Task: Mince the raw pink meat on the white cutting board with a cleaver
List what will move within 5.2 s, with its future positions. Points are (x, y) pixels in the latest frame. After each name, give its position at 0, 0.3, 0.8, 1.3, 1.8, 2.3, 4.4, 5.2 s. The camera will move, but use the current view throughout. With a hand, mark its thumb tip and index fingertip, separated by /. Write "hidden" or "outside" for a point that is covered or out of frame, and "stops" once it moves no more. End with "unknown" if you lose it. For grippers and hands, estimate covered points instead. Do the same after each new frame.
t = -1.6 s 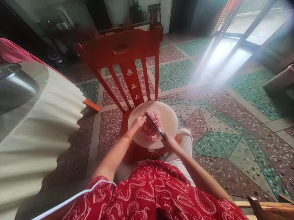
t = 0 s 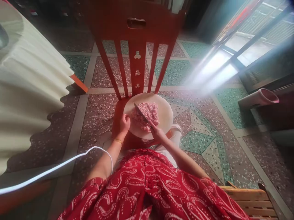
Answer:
steel cleaver with black handle: (143, 116) (149, 91) (148, 115) (144, 115) (138, 115) (136, 130) (148, 82) (139, 103)
round white cutting board: (148, 116) (148, 116) (148, 116) (143, 116) (137, 116) stops
right hand: (151, 127)/(150, 119) (156, 123)/(155, 113) (159, 123)/(160, 117) (165, 116)/(164, 116) (149, 125)/(149, 124) (156, 138)/(155, 136) (148, 120)/(149, 108) (148, 123)/(146, 113)

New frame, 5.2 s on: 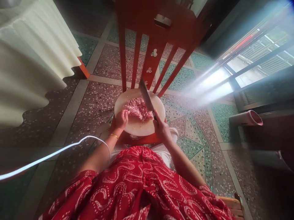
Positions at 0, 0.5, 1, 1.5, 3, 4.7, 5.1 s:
steel cleaver with black handle: (147, 100) (148, 92) (147, 96) (144, 104) (148, 111) (150, 105) (143, 116)
right hand: (154, 122)/(154, 111) (154, 124)/(154, 112) (152, 129)/(152, 119) (151, 133)/(150, 123) (157, 132)/(155, 123) (151, 122)/(152, 115) (154, 136)/(150, 127)

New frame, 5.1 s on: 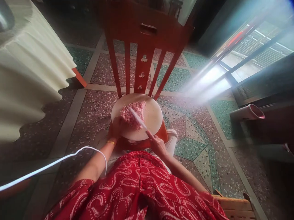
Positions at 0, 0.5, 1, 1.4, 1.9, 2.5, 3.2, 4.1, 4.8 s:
steel cleaver with black handle: (139, 120) (140, 114) (142, 112) (141, 113) (144, 111) (144, 101) (146, 101) hidden (144, 112)
right hand: (150, 139)/(146, 131) (147, 128)/(146, 120) (150, 124)/(148, 118) (149, 124)/(148, 116) (151, 122)/(150, 117) (153, 121)/(152, 113) (153, 118)/(153, 111) unknown

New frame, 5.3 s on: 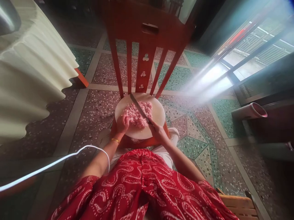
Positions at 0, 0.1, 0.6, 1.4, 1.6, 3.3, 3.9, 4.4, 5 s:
steel cleaver with black handle: (140, 108) (140, 97) (144, 91) (142, 110) (146, 92) (150, 117) (142, 108) (142, 105) (150, 86)
right hand: (149, 126)/(147, 118) (150, 124)/(149, 115) (153, 123)/(152, 113) (151, 123)/(149, 117) (155, 120)/(154, 112) (161, 132)/(159, 124) (153, 126)/(151, 117) (152, 125)/(150, 116) (159, 119)/(158, 109)

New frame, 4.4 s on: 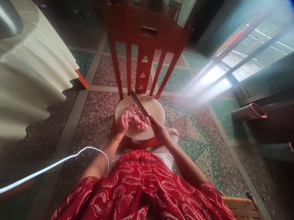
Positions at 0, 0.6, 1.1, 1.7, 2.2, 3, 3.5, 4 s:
steel cleaver with black handle: (141, 106) (149, 87) (153, 81) (140, 109) (138, 114) (147, 78) (148, 85) (154, 87)
right hand: (152, 125)/(150, 117) (158, 120)/(157, 109) (159, 119)/(159, 108) (151, 125)/(149, 117) (149, 125)/(147, 117) (156, 112)/(155, 104) (155, 115)/(154, 107) (159, 118)/(158, 110)

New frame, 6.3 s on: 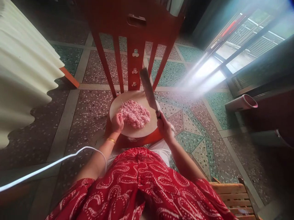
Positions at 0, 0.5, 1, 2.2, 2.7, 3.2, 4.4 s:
steel cleaver with black handle: (149, 92) (161, 119) (160, 127) (145, 117) (135, 81) hidden (134, 113)
left hand: (120, 116)/(121, 114) (128, 124)/(126, 119) (137, 128)/(139, 120) (128, 110)/(132, 109) (120, 112)/(122, 110) (119, 114)/(119, 111) (120, 113)/(121, 114)
right hand: (156, 120)/(156, 112) (165, 134)/(164, 130) (164, 138)/(160, 136) (156, 128)/(152, 123) (144, 116)/(144, 105) unknown

